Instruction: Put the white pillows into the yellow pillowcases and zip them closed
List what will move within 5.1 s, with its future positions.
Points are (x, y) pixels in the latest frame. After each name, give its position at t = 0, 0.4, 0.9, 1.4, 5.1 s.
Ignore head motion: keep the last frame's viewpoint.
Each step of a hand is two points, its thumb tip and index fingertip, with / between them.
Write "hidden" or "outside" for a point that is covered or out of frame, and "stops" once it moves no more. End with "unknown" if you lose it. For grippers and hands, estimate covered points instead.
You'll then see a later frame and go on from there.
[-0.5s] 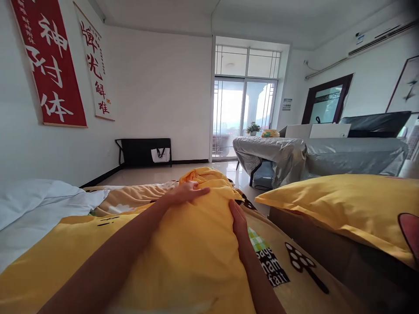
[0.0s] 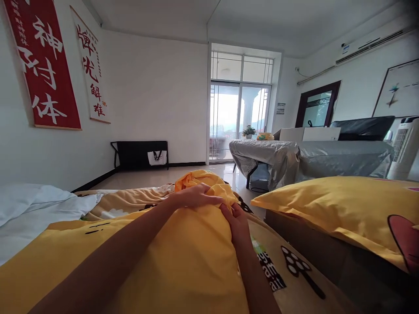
yellow bunny pillowcase with white pillow: (154, 262) (153, 261) (148, 266) (112, 296) (98, 301)
left hand: (219, 203)/(210, 203) (216, 206)/(209, 199) (218, 206)/(221, 200) (150, 275)/(160, 249) (196, 241)/(202, 229)
right hand: (220, 204)/(217, 200) (224, 206)/(226, 208) (218, 204)/(218, 211) (215, 221)/(217, 223) (200, 229)/(193, 224)

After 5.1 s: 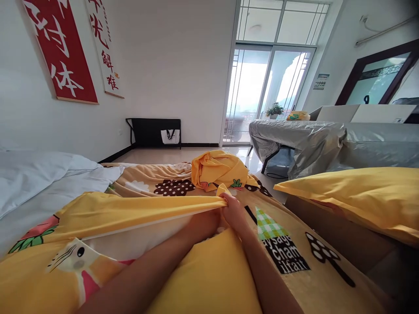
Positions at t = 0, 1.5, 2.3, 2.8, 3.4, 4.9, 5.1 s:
yellow bunny pillowcase with white pillow: (134, 255) (136, 262) (134, 266) (133, 268) (134, 268) stops
left hand: (219, 217)/(224, 207) (222, 215)/(228, 205) (225, 215)/(229, 201) (226, 219)/(235, 217) (224, 221)/(232, 213) (224, 221)/(229, 217) (221, 220)/(229, 214)
right hand: (224, 208)/(216, 202) (225, 209)/(221, 200) (228, 207)/(222, 200) (231, 209)/(225, 209) (231, 208)/(223, 202) (230, 209)/(221, 205) (230, 208)/(221, 202)

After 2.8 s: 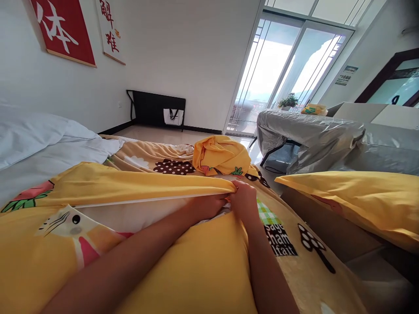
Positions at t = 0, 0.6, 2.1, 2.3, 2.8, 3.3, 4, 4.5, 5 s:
left hand: (227, 202)/(237, 201) (224, 204)/(233, 197) (225, 204)/(230, 201) (222, 203)/(230, 198) (226, 200)/(229, 193) (225, 189)/(234, 185) (221, 187)/(226, 185) (222, 189)/(227, 186) (222, 191)/(224, 184)
right hand: (234, 193)/(227, 192) (233, 193)/(226, 186) (232, 194)/(223, 189) (232, 193)/(223, 185) (233, 191)/(223, 184) (231, 192)/(220, 184) (228, 193)/(220, 193) (229, 195)/(221, 194) (227, 191)/(218, 189)

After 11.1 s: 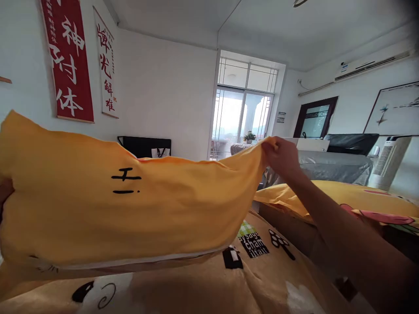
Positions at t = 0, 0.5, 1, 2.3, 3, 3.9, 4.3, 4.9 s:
yellow bunny pillowcase with white pillow: (128, 209) (143, 220) (147, 235) (157, 236) (161, 237) (160, 218) (163, 212) (144, 222)
right hand: (267, 142)/(268, 148) (255, 146)/(254, 151) (269, 173)/(271, 175) (265, 120)/(268, 131) (269, 155)/(263, 150) (268, 167)/(256, 172) unknown

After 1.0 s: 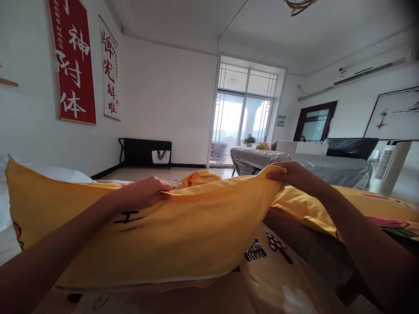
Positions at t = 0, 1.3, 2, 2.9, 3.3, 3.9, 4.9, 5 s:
yellow bunny pillowcase with white pillow: (144, 235) (153, 236) (158, 238) (158, 220) (160, 213) (142, 224) (143, 225) (144, 229)
left hand: (171, 194)/(162, 203) (208, 167)/(196, 172) (221, 169)/(215, 177) (211, 173)/(209, 175) (204, 157)/(195, 159) (166, 178)/(157, 181) (155, 188)/(152, 187) (160, 195)/(162, 193)
right hand: (265, 176)/(267, 178) (259, 125)/(262, 136) (264, 158)/(259, 154) (264, 170)/(253, 175) unknown

